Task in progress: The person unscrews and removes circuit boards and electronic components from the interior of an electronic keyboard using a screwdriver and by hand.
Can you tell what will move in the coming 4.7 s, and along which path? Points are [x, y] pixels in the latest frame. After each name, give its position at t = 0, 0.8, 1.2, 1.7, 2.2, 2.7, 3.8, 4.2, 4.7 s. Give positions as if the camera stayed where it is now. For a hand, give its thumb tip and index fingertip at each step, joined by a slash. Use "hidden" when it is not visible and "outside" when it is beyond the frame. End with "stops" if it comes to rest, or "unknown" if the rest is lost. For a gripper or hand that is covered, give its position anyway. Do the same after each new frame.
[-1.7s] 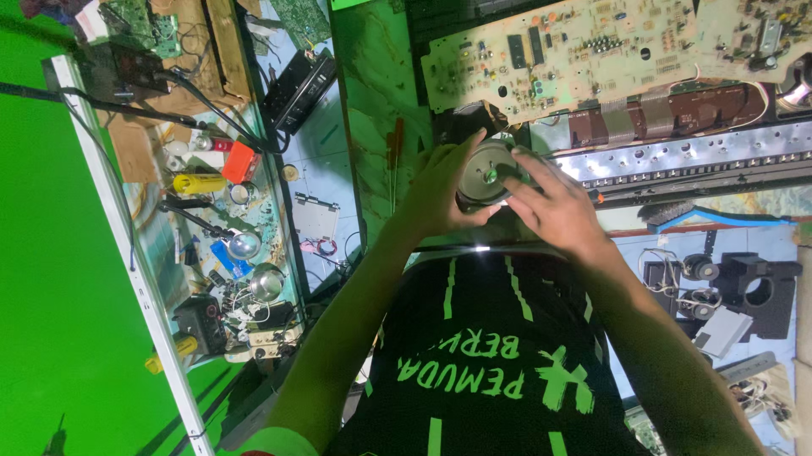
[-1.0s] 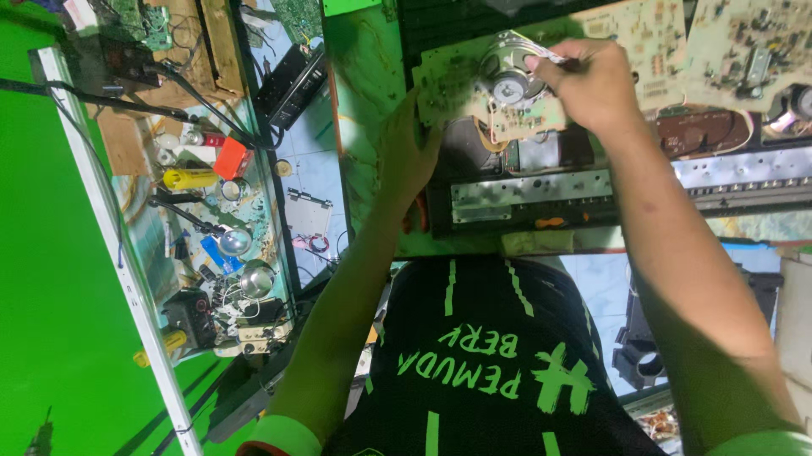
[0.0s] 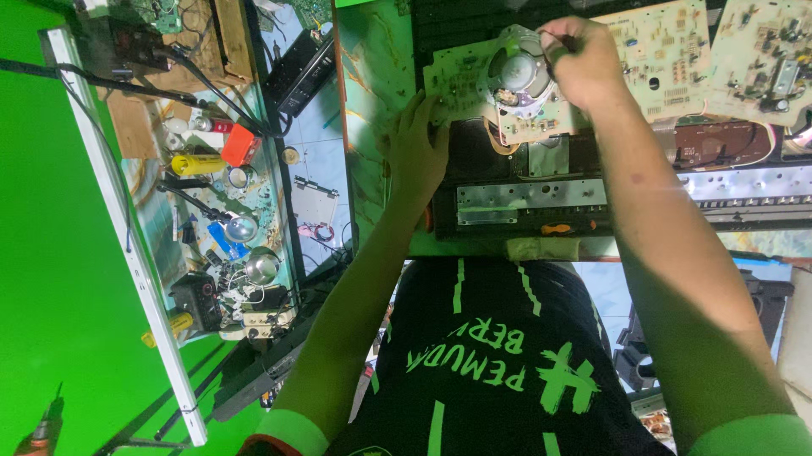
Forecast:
small round speaker with metal frame: [518, 70] [489, 79] [521, 63] stops
left hand: [447, 125]/[433, 96] [449, 128]/[434, 99] [461, 132]/[438, 104] [454, 117]/[452, 86] [453, 116]/[452, 88] [497, 138]/[501, 115] [482, 131]/[496, 111] [483, 163]/[489, 149] [497, 214]/[493, 207]
right hand: [544, 40]/[539, 38] [529, 37]/[518, 21] [650, 140]/[656, 113] [636, 121]/[639, 99] [645, 116]/[644, 95] [587, 183]/[588, 156] [557, 136]/[553, 122] [595, 204]/[596, 214] [622, 229]/[616, 230]

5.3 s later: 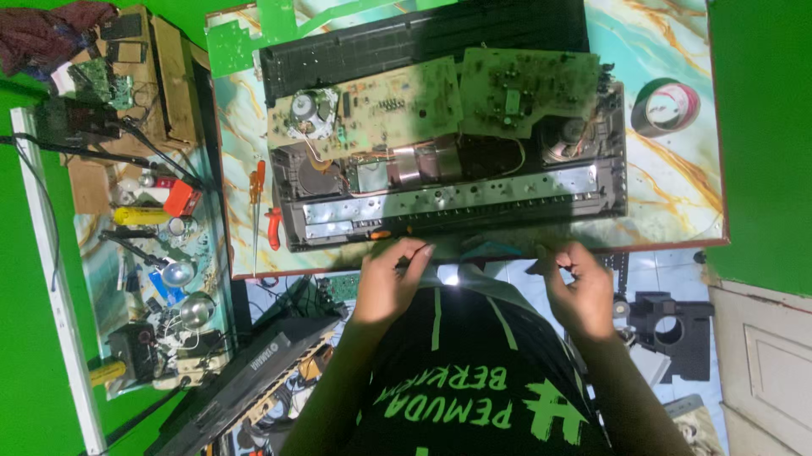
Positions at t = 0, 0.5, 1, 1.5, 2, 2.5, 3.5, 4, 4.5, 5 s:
orange and black handled screwdriver: [378, 234] [378, 234] [378, 234] [378, 234] [378, 234] [310, 251] [486, 330] [665, 297] [628, 167] [585, 166]
left hand: [428, 250]/[426, 244] [406, 268]/[405, 261] [294, 284]/[292, 290] [284, 284]/[284, 269] [375, 255]/[382, 235] [385, 257]/[383, 227] [393, 280]/[398, 274] [450, 228]/[447, 220] [489, 181]/[470, 165] [489, 179]/[473, 166]
right hand: [545, 253]/[551, 253] [509, 265]/[511, 259] [408, 258]/[414, 257] [386, 245]/[377, 233] [412, 247]/[408, 229] [406, 256]/[396, 237] [469, 288]/[451, 282] [512, 253]/[514, 246] [516, 180]/[519, 172] [506, 175]/[505, 171]

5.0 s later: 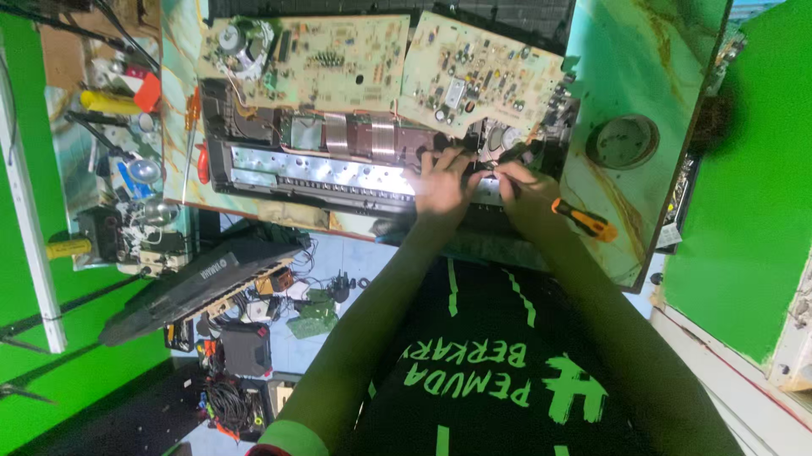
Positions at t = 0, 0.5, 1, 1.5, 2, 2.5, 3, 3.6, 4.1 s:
orange and black handled screwdriver: [568, 212] [573, 207] [531, 176] [518, 168] [491, 164] [501, 150] [492, 146] [498, 147] [499, 150]
left hand: [481, 175]/[469, 155] [487, 173]/[474, 156] [505, 208]/[494, 155] [510, 178]/[518, 154] [498, 175]/[504, 149] [491, 167]/[494, 129] [497, 170]/[499, 152] [492, 168]/[490, 138] [487, 170]/[493, 148]
right hand: [498, 177]/[498, 173] [503, 175]/[499, 172] [492, 166]/[490, 161] [554, 171]/[549, 149] [494, 187]/[492, 135] [483, 166]/[507, 142] [490, 159]/[497, 121] [485, 166]/[497, 138] [484, 179]/[488, 128]

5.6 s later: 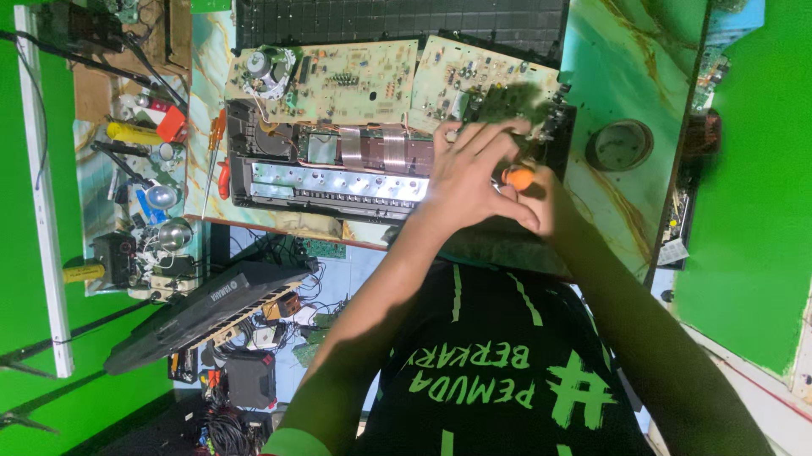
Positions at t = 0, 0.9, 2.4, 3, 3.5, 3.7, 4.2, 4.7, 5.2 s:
orange and black handled screwdriver: [518, 179] [549, 164] [532, 152] [512, 150] [499, 154] [493, 144] [511, 163] [495, 169] [528, 172]
left hand: [532, 219]/[504, 163] [468, 187]/[462, 177] [529, 184]/[532, 159] [507, 169]/[502, 132] [501, 177]/[505, 129] [505, 164]/[492, 124] [507, 178]/[507, 144] [514, 178]/[517, 170] [525, 189]/[524, 152]
right hand: [501, 198]/[502, 189] [508, 171]/[506, 165] [516, 150]/[527, 128] [507, 167]/[527, 136] [493, 190]/[513, 138] [507, 156]/[513, 144] [500, 167]/[507, 143] [485, 153]/[495, 120] [515, 184]/[513, 178]

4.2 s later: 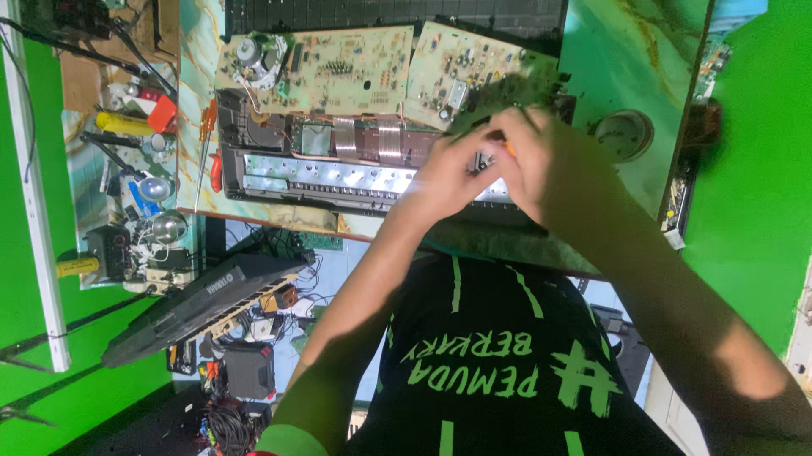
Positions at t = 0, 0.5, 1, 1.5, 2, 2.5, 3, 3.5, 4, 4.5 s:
orange and black handled screwdriver: [506, 148] [490, 155] [525, 158] [546, 133] [554, 128] [580, 150] [576, 158] [575, 158] [576, 111] [570, 126]
left hand: [503, 164]/[503, 129] [510, 165]/[513, 156] [521, 176]/[519, 137] [461, 166]/[459, 147] [472, 179]/[471, 161] [481, 168]/[481, 170] [485, 163]/[485, 166] [483, 167]/[483, 168] [456, 170]/[463, 148] [436, 148]/[459, 121]
right hand: [495, 153]/[502, 128] [479, 138]/[490, 103] [512, 171]/[510, 165] [516, 154]/[508, 147] [520, 151]/[512, 144] [532, 158]/[524, 151] [531, 162]/[523, 154] [528, 164]/[525, 157] [523, 176]/[520, 179] [513, 191]/[512, 190]

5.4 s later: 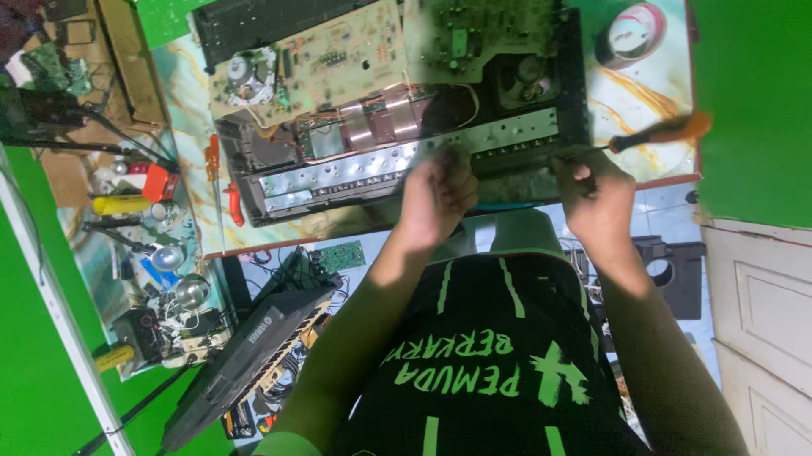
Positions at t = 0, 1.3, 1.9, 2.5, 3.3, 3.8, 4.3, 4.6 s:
orange and black handled screwdriver: [638, 137] [589, 108] [589, 110] [617, 86] [622, 98] [622, 105] [553, 89] [560, 70]
left hand: [447, 154]/[443, 174] [545, 109]/[528, 106] [551, 111]/[535, 112] [549, 117]/[512, 119] [543, 120]/[530, 120] [542, 118]/[514, 145] [525, 118]/[518, 88] [576, 74]/[563, 36]
right hand: [560, 165]/[564, 157] [558, 106]/[559, 103] [563, 113]/[561, 108] [572, 99]/[570, 98] [576, 105]/[569, 104] [574, 109]/[570, 108] [556, 110]/[541, 106] [550, 110]/[546, 110]

